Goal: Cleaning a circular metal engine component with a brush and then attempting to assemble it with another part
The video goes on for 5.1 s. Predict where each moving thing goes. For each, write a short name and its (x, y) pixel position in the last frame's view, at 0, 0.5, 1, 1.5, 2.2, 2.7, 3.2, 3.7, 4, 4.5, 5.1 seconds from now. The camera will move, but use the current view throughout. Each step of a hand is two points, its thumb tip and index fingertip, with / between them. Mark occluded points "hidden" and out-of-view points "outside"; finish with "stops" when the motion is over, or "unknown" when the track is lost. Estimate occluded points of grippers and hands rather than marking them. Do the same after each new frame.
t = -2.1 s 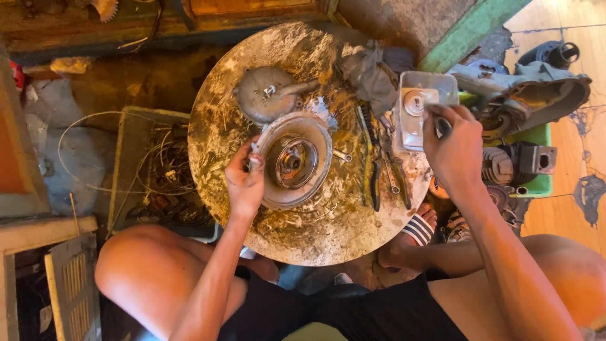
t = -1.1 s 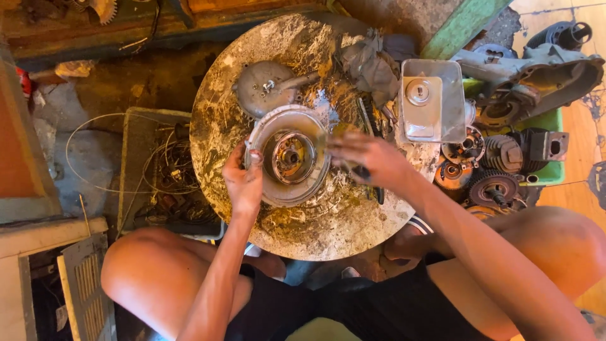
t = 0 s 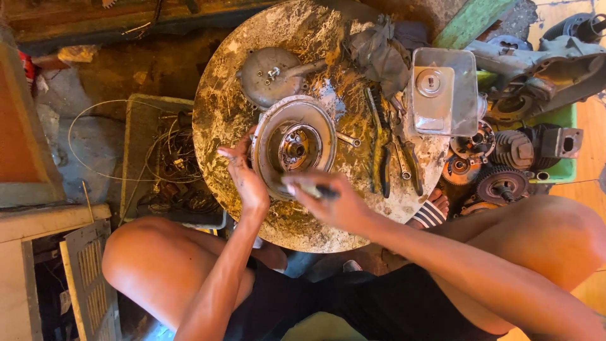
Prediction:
paintbrush with black-tipped handle: (305, 188) (301, 167) (298, 183) (361, 133) (339, 111) (325, 125) (339, 102) (347, 96) (358, 112) (409, 109) (439, 97)
left hand: (218, 143)/(244, 125) (218, 147)/(246, 128) (219, 141)/(248, 119) (222, 140)/(253, 119) (250, 144)/(267, 139) (249, 144)/(265, 132) (249, 141)/(268, 144) (249, 143)/(263, 137) (250, 150)/(260, 142) (246, 146)/(257, 136) (225, 150)/(261, 129)
right hand: (293, 191)/(281, 183) (280, 166)/(274, 167) (280, 187)/(272, 186) (351, 137)/(356, 149) (329, 114)/(316, 105) (318, 131)/(307, 127) (331, 109)/(327, 106) (339, 103)/(338, 99) (350, 117)/(348, 116) (398, 112)/(395, 113) (424, 94)/(422, 91)

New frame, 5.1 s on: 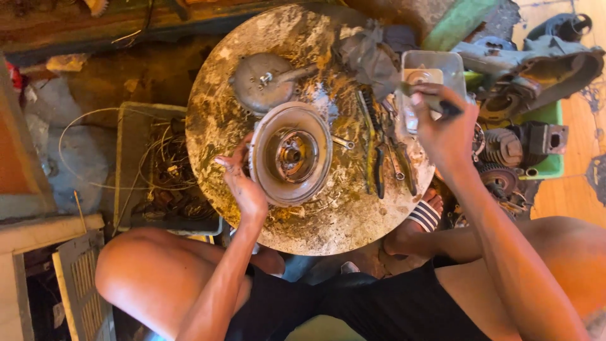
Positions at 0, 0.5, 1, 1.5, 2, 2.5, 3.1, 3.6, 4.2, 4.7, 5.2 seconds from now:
round metal bowl-shaped engine component: (291, 153) (286, 153) (278, 150) (283, 150) (288, 150) stops
paintbrush with black-tipped handle: (428, 99) (283, 187) (285, 212) (322, 229) (340, 218) (361, 170) (339, 187) (328, 132) (297, 184) (332, 207) (337, 201)
left hand: (219, 156)/(254, 135) (209, 165)/(249, 124) (202, 163)/(252, 120) (202, 158)/(246, 118) (249, 143)/(251, 132) (259, 153)/(252, 133) (255, 153)/(254, 138) (252, 149)/(260, 136) (250, 158)/(261, 137) (246, 155)/(257, 135) (252, 154)/(256, 137)
right hand: (414, 97)/(412, 94) (278, 196)/(269, 195) (282, 219)/(274, 216) (318, 239)/(310, 232) (338, 224)/(331, 219) (352, 174)/(350, 175) (320, 190)/(318, 191) (318, 128)/(313, 122) (280, 188)/(278, 190) (334, 205)/(320, 202) (325, 199)/(319, 195)

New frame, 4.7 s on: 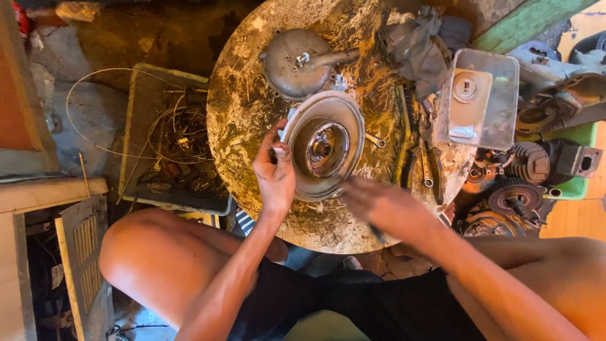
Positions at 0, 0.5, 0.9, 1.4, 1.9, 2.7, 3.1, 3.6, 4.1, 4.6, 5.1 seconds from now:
paintbrush with black-tipped handle: (359, 208) (367, 204) (350, 192) (331, 202) (339, 212) (352, 212) (372, 202) (365, 196) (362, 202) (358, 161) (344, 192)
left hand: (281, 145)/(291, 123) (287, 144)/(290, 125) (249, 148)/(284, 118) (290, 139)/(284, 125) (298, 144)/(286, 121) (299, 143)/(290, 123) (294, 142)/(288, 124) (295, 145)/(287, 127) (297, 145)/(291, 127) (276, 143)/(293, 123) (250, 154)/(283, 119)
right hand: (361, 207)/(347, 202) (355, 201)/(347, 195) (334, 193)/(323, 187) (315, 200)/(305, 197) (329, 213)/(320, 204) (339, 211)/(329, 206) (355, 202)/(343, 195) (356, 193)/(350, 187) (343, 197)/(330, 190) (342, 147)/(332, 145) (322, 180)/(316, 189)

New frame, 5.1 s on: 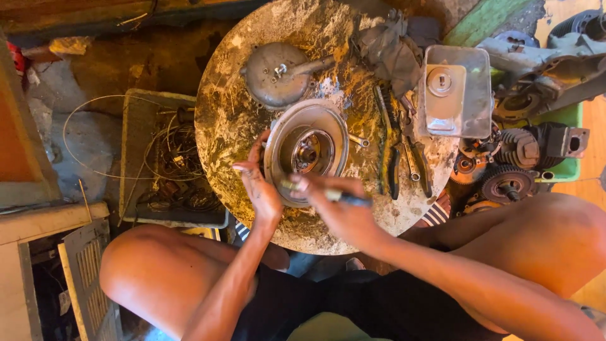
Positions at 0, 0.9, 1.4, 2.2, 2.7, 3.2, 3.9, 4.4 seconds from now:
paintbrush with black-tipped handle: (324, 192) (347, 198) (355, 199) (367, 179) (362, 167) (358, 155) (317, 183) (317, 227)
left hand: (232, 164)/(264, 129) (234, 158)/(262, 129) (257, 152)/(262, 135) (274, 152)/(267, 135) (286, 153)/(269, 136) (292, 157)/(269, 135) (255, 151)/(269, 132) (247, 158)/(271, 133)
right hand: (302, 182)/(298, 192) (335, 193)/(330, 184) (340, 195)/(329, 196) (349, 176)/(353, 174) (355, 164)/(349, 153) (349, 159)/(352, 155) (302, 179)/(299, 174) (306, 219)/(302, 209)

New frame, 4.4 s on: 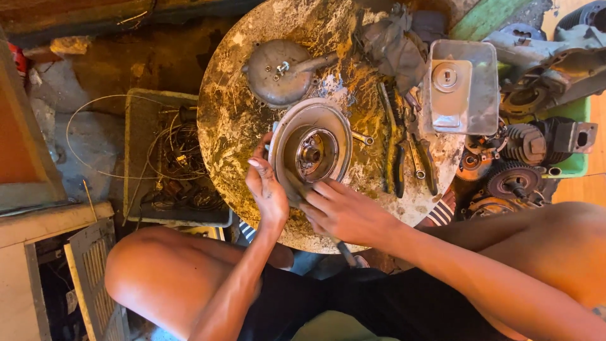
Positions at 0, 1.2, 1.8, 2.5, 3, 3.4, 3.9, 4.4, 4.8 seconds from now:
paintbrush with black-tipped handle: (324, 227) (356, 132) (371, 171) (349, 217) (357, 209) (362, 194) (362, 190) (348, 218) (362, 193)
left hand: (254, 158)/(277, 132) (292, 157)/(279, 137) (286, 156)/(275, 137) (284, 153)/(278, 135) (292, 155)/(280, 136) stops
right hand: (312, 219)/(309, 209) (340, 126)/(334, 127) (362, 157)/(362, 153) (337, 208)/(325, 209) (342, 209)/(333, 208) (346, 197)/(348, 205) (349, 194)/(349, 198) (332, 215)/(322, 208) (346, 190)/(347, 185)

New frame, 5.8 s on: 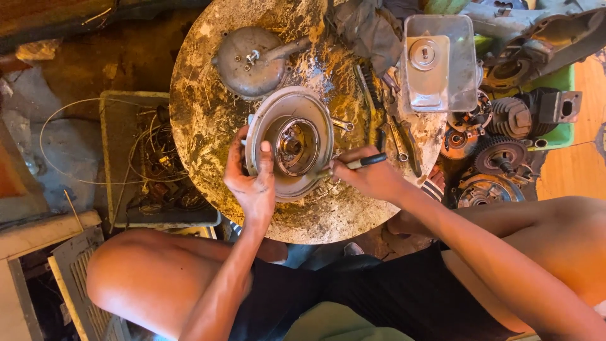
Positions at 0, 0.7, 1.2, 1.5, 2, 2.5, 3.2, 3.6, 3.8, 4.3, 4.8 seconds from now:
round metal bowl-shaped engine component: (290, 143) (290, 142) (292, 142) (293, 144) (294, 143) (297, 142) (293, 146) (290, 148) (289, 147) (294, 146) (303, 150)
paintbrush with black-tipped handle: (345, 167) (346, 170) (355, 152) (350, 145) (341, 192) (377, 159) (378, 101) (356, 110) (351, 106) (339, 92) (339, 92)
left hand: (269, 148)/(249, 129) (270, 149)/(250, 128) (274, 152)/(252, 131) (268, 154)/(250, 132) (265, 159)/(254, 132) (276, 151)/(254, 124) (267, 161)/(251, 138) (265, 162)/(248, 139) (265, 163)/(247, 143) (268, 152)/(250, 131) (260, 144)/(257, 130)
right hand: (330, 168)/(337, 182) (337, 171)/(342, 167) (341, 153)/(343, 161) (334, 141)/(328, 130) (325, 182)/(330, 182) (362, 145)/(345, 150) (366, 101)/(369, 88) (382, 114)/(359, 93) (367, 108)/(353, 98) (332, 122)/(329, 109) (343, 127)/(344, 116)

